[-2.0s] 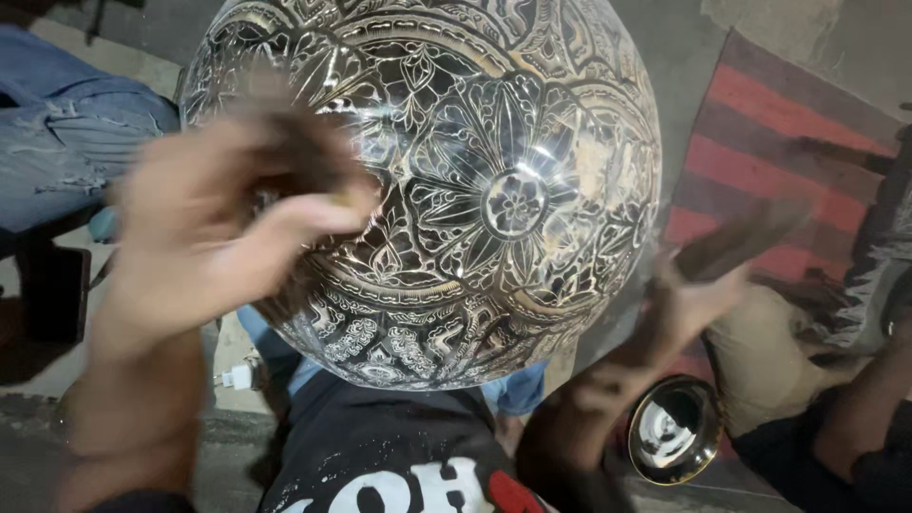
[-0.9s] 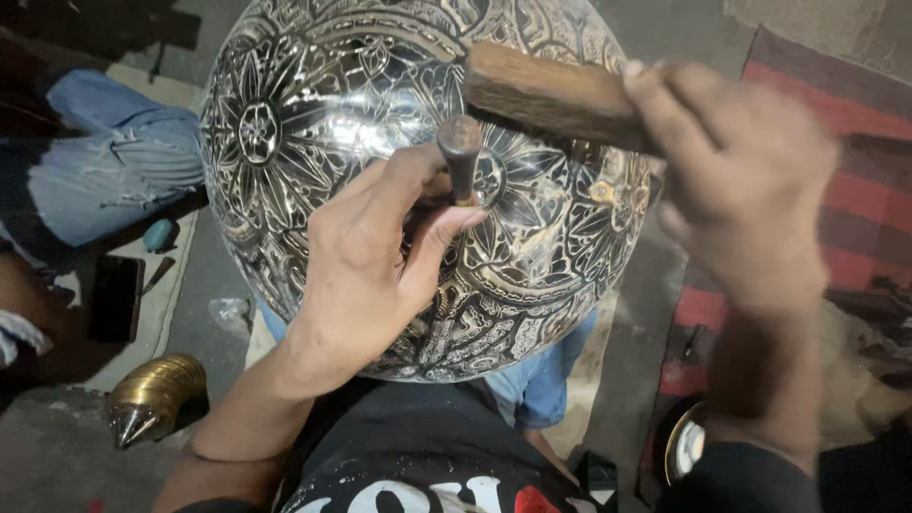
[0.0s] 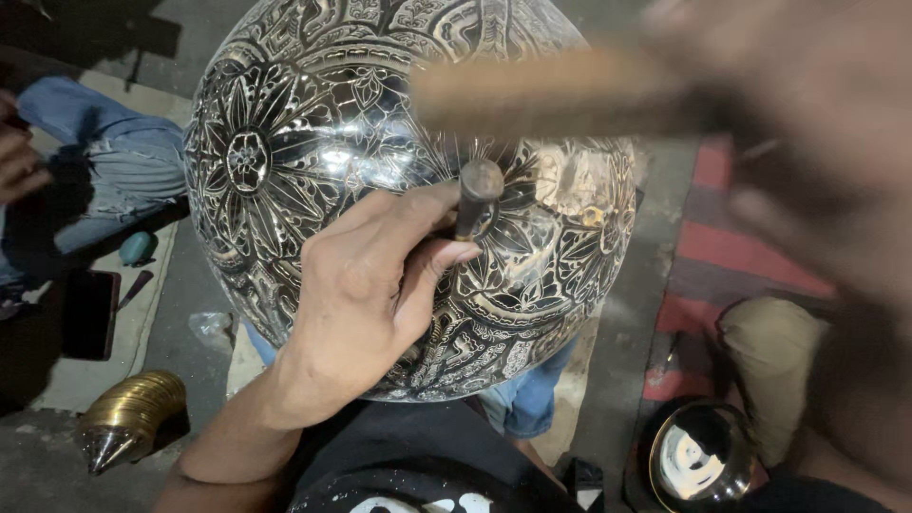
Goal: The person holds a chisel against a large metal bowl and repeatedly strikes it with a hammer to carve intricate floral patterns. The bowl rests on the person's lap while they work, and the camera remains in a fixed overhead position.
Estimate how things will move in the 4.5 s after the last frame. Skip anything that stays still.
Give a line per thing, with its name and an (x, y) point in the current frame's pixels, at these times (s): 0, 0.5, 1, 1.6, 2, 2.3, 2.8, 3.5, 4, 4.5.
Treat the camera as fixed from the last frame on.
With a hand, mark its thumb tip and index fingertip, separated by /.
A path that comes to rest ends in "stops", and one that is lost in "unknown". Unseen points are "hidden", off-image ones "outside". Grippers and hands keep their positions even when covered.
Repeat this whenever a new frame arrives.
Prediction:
dark metal chisel: (475, 204) (486, 204) (489, 213) (480, 234) (501, 230) (502, 234) (512, 237) (517, 239) (519, 238) (478, 217)
wooden block mallet: (570, 94) (853, 43) (821, 140) (569, 174) (578, 177) (828, 189) (815, 214) (842, 229) (783, 226) (603, 168)
left hand: (468, 244)/(458, 189) (473, 248)/(469, 185) (469, 254)/(472, 198) (460, 256)/(477, 208) (476, 269)/(483, 210) (465, 261)/(483, 221) (479, 267)/(498, 217) (479, 266)/(512, 215) (475, 261)/(512, 214) (468, 261)/(461, 208)
right hand: (747, 161)/(689, 39) (744, 137)/(735, 88) (736, 198)/(714, 150) (672, 203)/(711, 121) (658, 224)/(649, 168) (717, 224)/(702, 174) (705, 236)/(689, 190) (704, 249)/(698, 207) (702, 274)/(691, 240) (701, 215)/(676, 140)

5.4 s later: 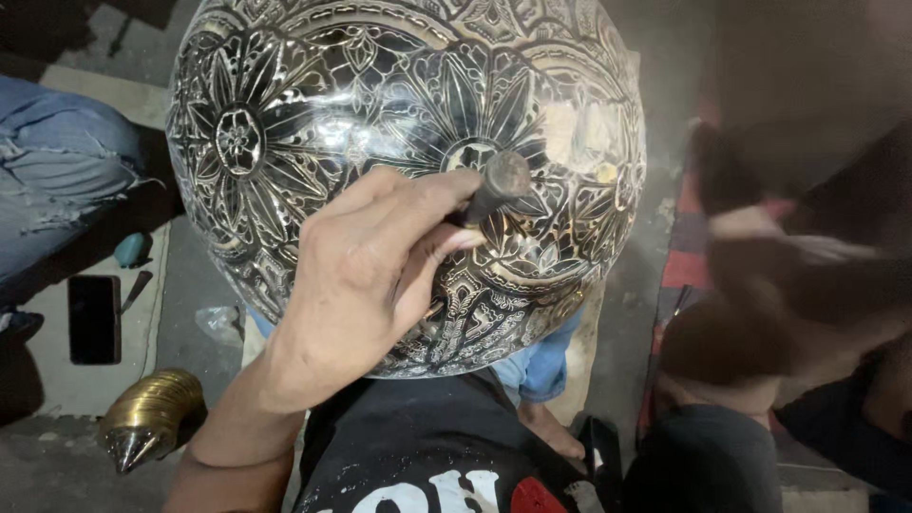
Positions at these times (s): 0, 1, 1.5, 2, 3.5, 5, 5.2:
dark metal chisel: (490, 195) (513, 185) (506, 206) (519, 206) (486, 203) (508, 231) (440, 161)
wooden block mallet: (805, 114) (904, 83) (649, 157) (847, 154) (684, 118) (658, 211) (672, 247)
left hand: (469, 235)/(470, 190) (479, 231)/(491, 175) (483, 235)/(501, 175) (469, 240)/(505, 186) (472, 239)/(481, 186) (468, 252)/(490, 199) (445, 230)/(446, 157)
right hand: (705, 182)/(722, 103) (744, 156)/(785, 81) (729, 165)/(772, 118) (740, 224)/(783, 147) (685, 185)/(728, 121) (660, 230)/(732, 198) (631, 257)/(700, 237)

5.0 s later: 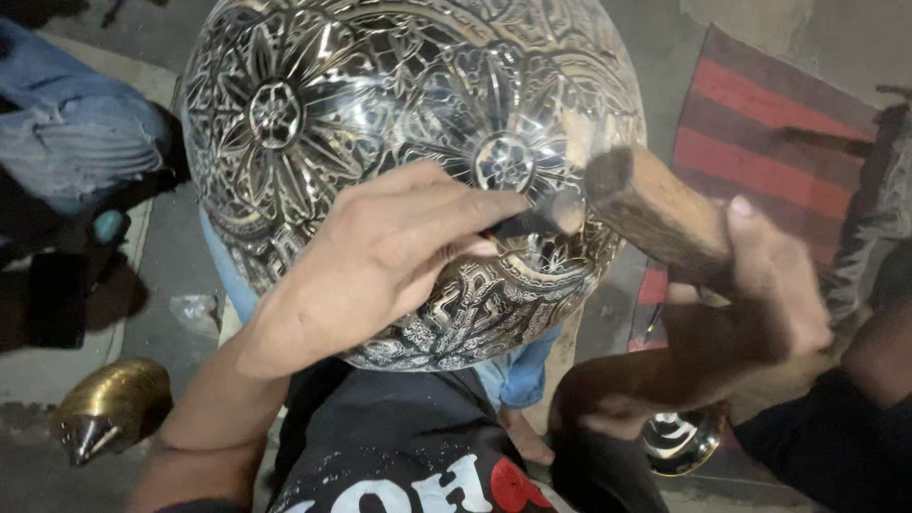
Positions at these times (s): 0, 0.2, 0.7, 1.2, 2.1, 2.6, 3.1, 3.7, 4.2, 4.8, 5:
dark metal chisel: (532, 221) (474, 148) (560, 255) (572, 264) (575, 268) (570, 265) (572, 264) (570, 266) (572, 267) (571, 265) (559, 181)
wooden block mallet: (663, 217) (668, 255) (621, 277) (733, 295) (805, 276) (775, 283) (726, 293) (814, 284) (774, 292) (744, 296) (634, 222)
left hand: (491, 239)/(517, 189) (474, 215)/(479, 146) (510, 263)/(567, 234) (517, 282)/(542, 252) (505, 276)/(557, 253) (514, 275)/(555, 259) (515, 272)/(550, 254) (509, 276)/(555, 258) (511, 272)/(554, 258) (502, 250)/(565, 246) (522, 235)/(552, 179)
right hand: (662, 236)/(734, 206) (628, 263)/(695, 246) (617, 276)/(648, 254) (685, 264)/(715, 237) (718, 248)/(742, 222) (723, 247)/(745, 223) (697, 248)/(734, 225) (690, 247)/(733, 232) (684, 251)/(726, 244) (665, 246)/(701, 245) (639, 232)/(667, 230)

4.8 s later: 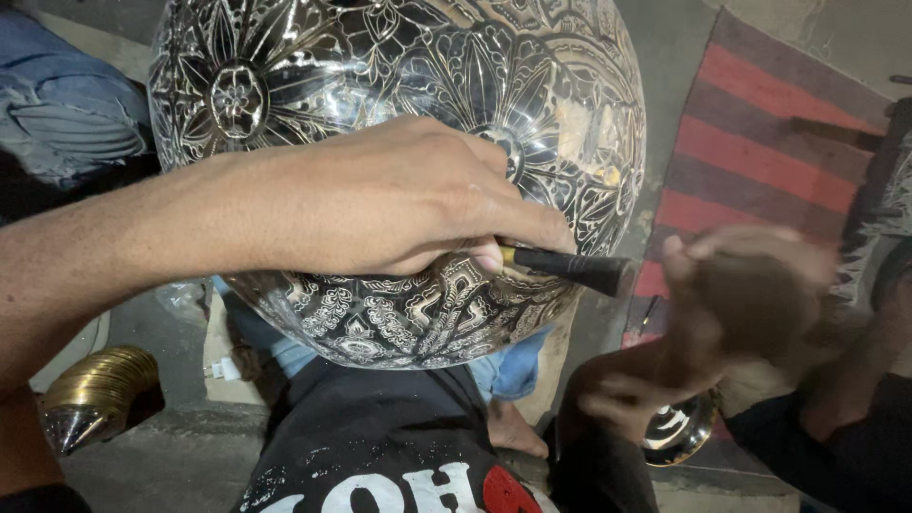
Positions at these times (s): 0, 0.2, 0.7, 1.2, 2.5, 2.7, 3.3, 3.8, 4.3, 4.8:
dark metal chisel: (563, 266) (550, 177) (485, 177) (491, 174) (473, 221) (477, 222) (160, 202) (369, 54) (471, 50) (487, 73)
wooden block mallet: (748, 299) (634, 218) (589, 109) (740, 48) (498, 144) (456, 149) (654, 147) (614, 285) (751, 226) (602, 65)
left hand: (489, 249)/(557, 246) (509, 234)/(542, 175) (483, 224)/(475, 167) (478, 221)/(477, 170) (451, 237)/(469, 195) (433, 247)/(473, 202) (303, 199)/(275, 168) (396, 146)/(376, 61) (451, 133)/(456, 19) (469, 134)/(470, 55)
right hand: (665, 244)/(705, 244) (639, 228)/(668, 226) (686, 136)/(694, 95) (734, 115)/(705, 23) (666, 130)/(661, 50) (643, 147)/(655, 76) (671, 196)/(691, 173) (558, 286)/(564, 272) (673, 230)/(724, 204) (705, 85)/(692, 15)

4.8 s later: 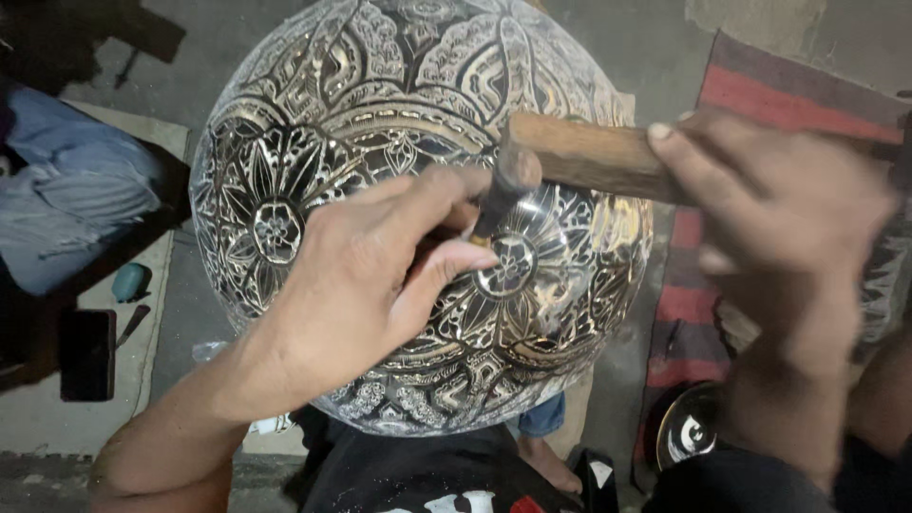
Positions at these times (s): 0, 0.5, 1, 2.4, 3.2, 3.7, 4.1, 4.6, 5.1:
dark metal chisel: (502, 197) (505, 207) (513, 207) (519, 219) (508, 223) (521, 225) (522, 225) stops
wooden block mallet: (606, 160) (790, 68) (827, 111) (677, 169) (845, 124) (856, 184) (715, 148) (871, 169) (841, 153)
left hand: (488, 250)/(485, 182) (484, 252)/(488, 183) (486, 253)/(496, 189) (482, 253)/(509, 193) (472, 259)/(495, 199) (470, 260)/(501, 205) (475, 259)/(503, 205) (475, 262)/(500, 212) (477, 265)/(509, 219)
right hand: (706, 173)/(687, 125) (717, 152)/(719, 82) (722, 210)/(747, 127) (732, 182)/(784, 137) (709, 164)/(756, 107) (727, 186)/(815, 112) (754, 173)/(861, 95) (754, 185)/(834, 126) (753, 177)/(813, 112)

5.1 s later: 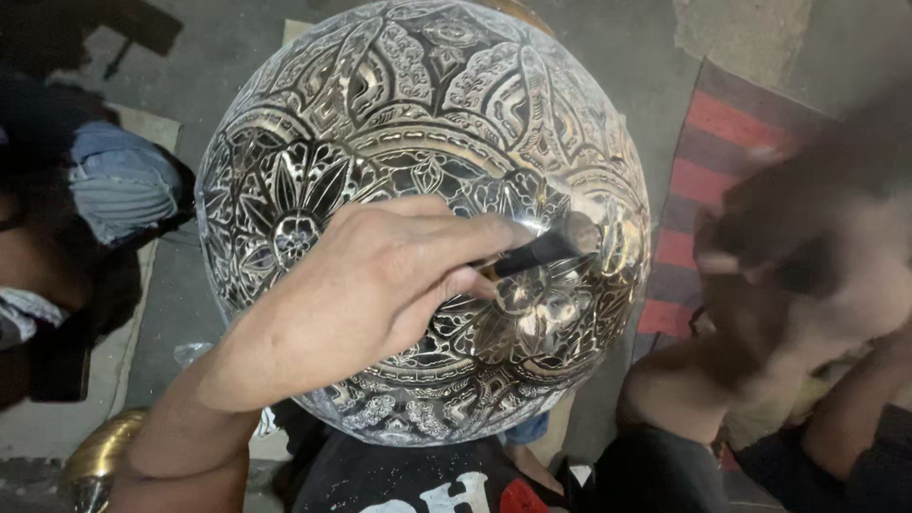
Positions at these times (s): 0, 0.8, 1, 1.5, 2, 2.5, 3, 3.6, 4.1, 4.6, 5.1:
wooden block mallet: (826, 192) hidden hidden hidden hidden hidden hidden hidden hidden (803, 210) (849, 197)
left hand: (490, 283)/(524, 240) (494, 290)/(516, 239) (495, 286)/(513, 238) (462, 273)/(522, 228) (463, 270)/(527, 230) (492, 277)/(517, 225) (465, 260)/(528, 227) (464, 268)/(526, 233) (471, 268)/(523, 229) (490, 281)/(518, 235) (497, 285)/(518, 237)

